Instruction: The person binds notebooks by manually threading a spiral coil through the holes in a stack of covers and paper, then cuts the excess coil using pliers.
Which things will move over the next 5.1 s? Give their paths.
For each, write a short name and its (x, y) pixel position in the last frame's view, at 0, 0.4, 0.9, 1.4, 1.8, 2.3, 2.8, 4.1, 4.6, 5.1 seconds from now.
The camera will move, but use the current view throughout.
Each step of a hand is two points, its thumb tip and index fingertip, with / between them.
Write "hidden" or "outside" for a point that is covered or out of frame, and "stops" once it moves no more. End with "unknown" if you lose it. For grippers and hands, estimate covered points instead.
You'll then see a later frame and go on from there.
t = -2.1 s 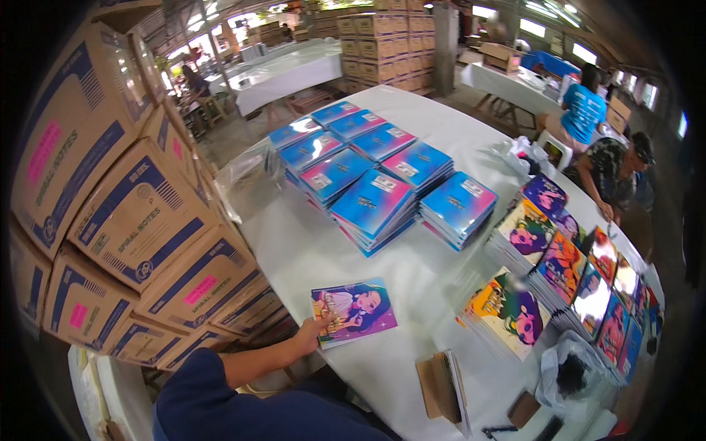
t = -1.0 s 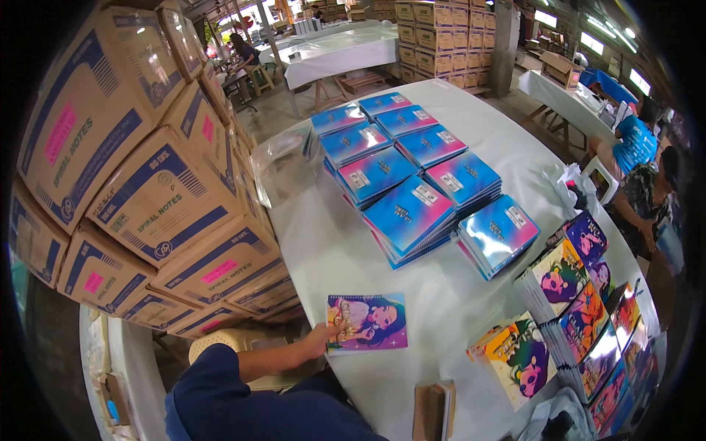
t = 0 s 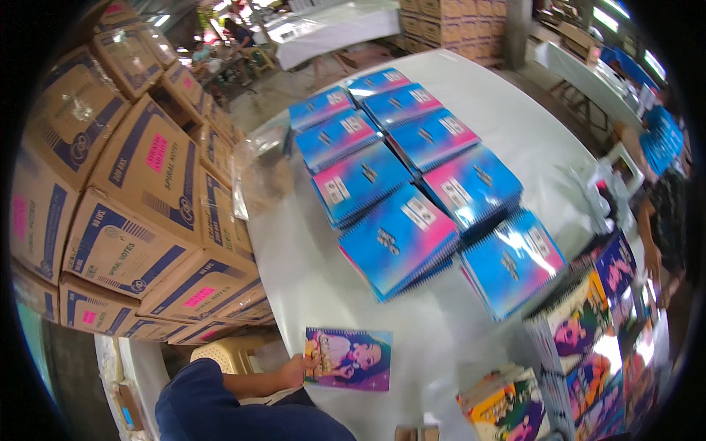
small purple illustrated notebook: (349, 359) (366, 354) (359, 348) (343, 380) stops
Glam Girl notebook with blue back: outside outside outside outside outside outside outside (410, 436) (409, 438) outside
left hand: (319, 362)/(324, 360) (339, 351)/(345, 348) (331, 340)/(343, 338) (297, 350)/(285, 319) (431, 434)/(462, 401) (398, 411)/(407, 371) outside outside outside outside
right hand: (405, 393)/(409, 391) outside outside outside outside outside outside outside outside outside

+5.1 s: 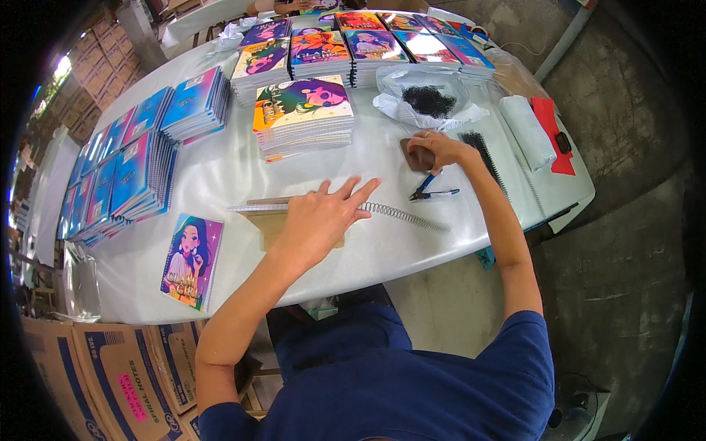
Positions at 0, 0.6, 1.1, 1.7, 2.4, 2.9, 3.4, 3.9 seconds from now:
Glam Girl notebook with blue back: (277, 206) (263, 204) (318, 201) (317, 200) (308, 199) (307, 198) (302, 197) (308, 198)
black spiral coil: (399, 214) (394, 191) (379, 193) (371, 196) (357, 185) (349, 190) (331, 185) (327, 185)
brown leather pad: (417, 154) (356, 179) (347, 178) (337, 182) (311, 174) (295, 177) (295, 177) (290, 178)
left hand: (367, 216)/(375, 176) (352, 209)/(334, 139) (340, 203)/(323, 137) (331, 206)/(308, 139) (310, 202)/(273, 132) (294, 204)/(250, 141) (281, 202)/(211, 158) (276, 202)/(225, 168)
right hand: (434, 171)/(412, 152) (373, 188)/(347, 179) (368, 177)/(349, 175) (366, 169)/(340, 173) (322, 167)/(312, 168) (305, 166)/(299, 169) (299, 176)/(301, 174) (301, 166)/(298, 171)

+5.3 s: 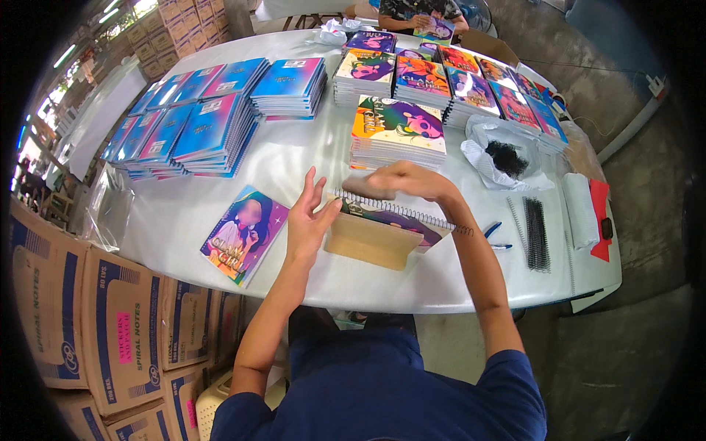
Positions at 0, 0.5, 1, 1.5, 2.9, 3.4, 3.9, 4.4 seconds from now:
small purple illustrated notebook: (245, 235) (245, 235) (245, 235) (245, 235) (233, 224) (226, 228) (205, 225) (205, 225)
Glam Girl notebook with blue back: (386, 215) (387, 205) (361, 203) (353, 198) (300, 218) (300, 218) (291, 219) (271, 216)
Glam Girl notebook with blue back: (399, 123) (399, 123) (399, 123) (399, 123) (399, 123) (403, 123) (425, 166) (389, 220)
black spiral coil: (402, 209) (403, 197) (398, 217) (391, 203) (332, 220) (332, 220) (325, 222) (327, 210)
brown leather pad: (367, 187) (449, 202) (463, 215) stops
blue-handled pliers: (495, 237) (495, 237) (483, 240) (419, 273) (502, 229) stops
left hand: (342, 202)/(314, 168) (352, 168)/(367, 168) (384, 258)/(387, 214) (376, 245)/(389, 208) (264, 254)/(262, 220) (245, 257)/(240, 221) (308, 243)/(309, 213) (356, 216)/(327, 158)
right hand: (369, 188)/(366, 188) (446, 208)/(452, 197) (481, 250)/(482, 231) (403, 278)/(407, 256) (483, 167)/(483, 162) (439, 133)/(452, 141) (466, 200)/(478, 199) (422, 252)/(431, 230)

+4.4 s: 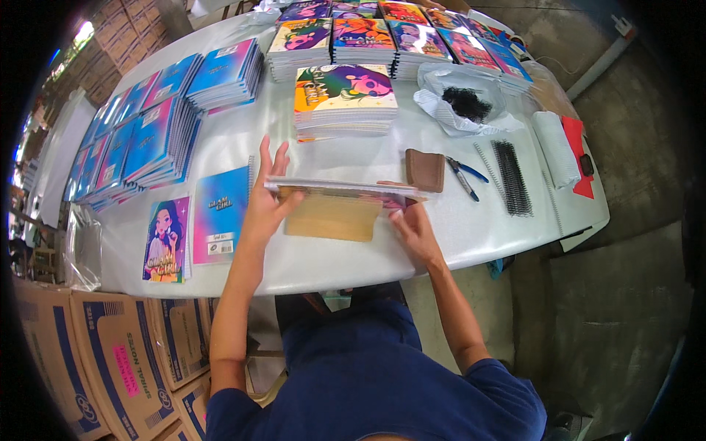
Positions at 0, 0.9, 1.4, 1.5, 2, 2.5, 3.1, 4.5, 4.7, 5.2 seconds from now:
Glam Girl notebook with blue back: (344, 191) (340, 190) (300, 187) (300, 187) (302, 186) (308, 191) (294, 184) (352, 193) (355, 193) (337, 190)
black spiral coil: hidden (500, 164) (449, 177) (416, 184) (419, 194) (433, 203) (435, 194) (398, 196) (398, 185) (375, 186)
brown leather pad: (425, 170) (425, 170) (425, 170) (425, 170) (425, 170) (425, 171) (413, 178) (367, 175) (363, 164) (341, 165)
left hand: (306, 194)/(268, 139) (272, 201)/(215, 155) (388, 203)/(394, 156) (392, 201)/(397, 162) (393, 198)/(400, 162) (404, 217)/(410, 172) (388, 205)/(387, 129) (348, 199)/(336, 124) (341, 197)/(324, 123) (312, 185)/(250, 125)
right hand: (389, 217)/(395, 191) (481, 146)/(488, 145) (432, 180)/(427, 171) (421, 188)/(416, 184) (416, 195)/(418, 186) (426, 191)/(416, 167) (427, 182)/(396, 169) (390, 165)/(363, 163) (367, 169)/(351, 167) (352, 155)/(333, 162)

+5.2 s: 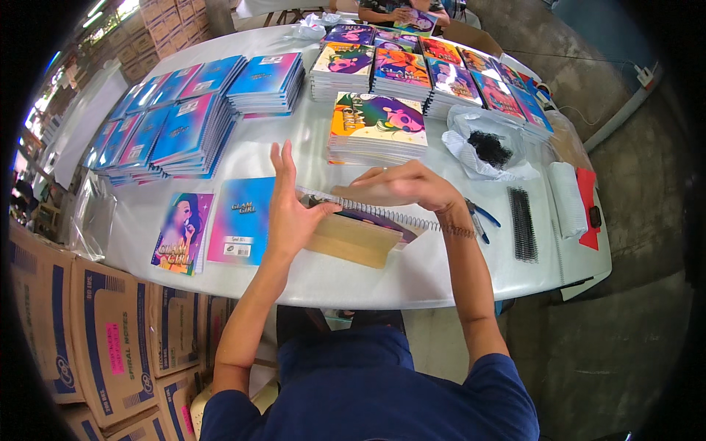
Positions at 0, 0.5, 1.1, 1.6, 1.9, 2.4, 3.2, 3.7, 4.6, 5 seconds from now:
Glam Girl notebook with blue back: (360, 215) (361, 212) (361, 212) (343, 179) (347, 213) (346, 204) (223, 152) (244, 226) (244, 218) (244, 218)
Glam Girl notebook with blue back: (378, 118) (378, 118) (378, 118) (378, 118) (378, 118) (378, 118) (378, 118) (378, 118) (385, 167) (381, 196)
black spiral coil: (399, 217) (380, 210) (367, 209) (356, 159) (383, 228) (385, 216) (228, 146) (275, 219) (291, 222) (291, 222)
brown leather pad: (372, 193) (354, 188) (336, 186) (412, 214) stops
blue-handled pliers: (480, 218) (480, 218) (480, 218) (480, 218) (477, 214) (402, 268) (463, 205) (469, 203) stops
left hand: (339, 206)/(291, 139) (331, 203)/(284, 150) (320, 202)/(282, 153) (272, 125)/(285, 105) (361, 249)/(369, 204) (359, 241)/(371, 205) (203, 186)/(195, 149) (266, 221)/(265, 199) (319, 154)/(328, 134) (321, 180)/(339, 155)
right hand: (383, 186)/(363, 188) (363, 181)/(355, 182) (346, 177)/(341, 178) (420, 222)/(428, 192) (472, 224)/(477, 208) (393, 279)/(392, 253) (466, 210)/(471, 198) (462, 153)/(464, 150) (440, 200)/(446, 198) (428, 231)/(435, 218)

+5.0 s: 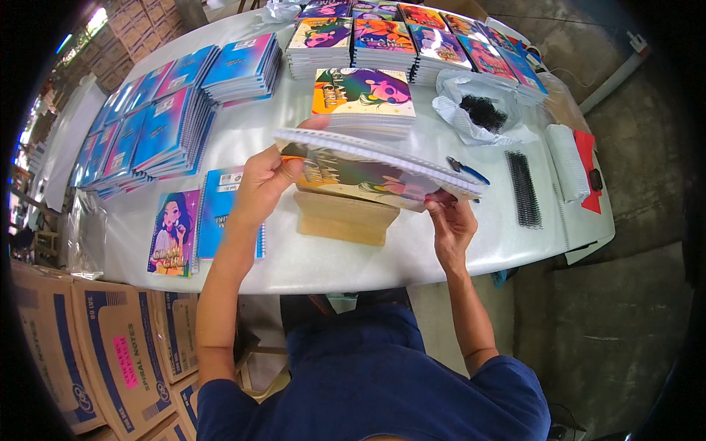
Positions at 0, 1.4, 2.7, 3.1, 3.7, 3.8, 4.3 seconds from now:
Glam Girl notebook with blue back: (373, 171) (318, 183) (312, 188) (308, 187) (371, 197) (375, 200) (363, 195)
black spiral coil: hidden (452, 193) (451, 216) (448, 219) (436, 210) (437, 206) (418, 196)
brown leather pad: (410, 185) (410, 185) (433, 187) (430, 183) (410, 188) (389, 181) (375, 173)
left hand: (305, 162)/(322, 132) (407, 206)/(418, 166) (405, 213)/(417, 149) (400, 211)/(410, 145) (385, 208)/(383, 131) (381, 208)/(379, 131) (361, 202)/(350, 125)
right hand: (426, 204)/(433, 190) (438, 197)/(436, 184) (456, 191)/(428, 175) (463, 191)/(430, 184) (432, 189)/(405, 189) (426, 181)/(402, 184) (404, 174)/(381, 173)

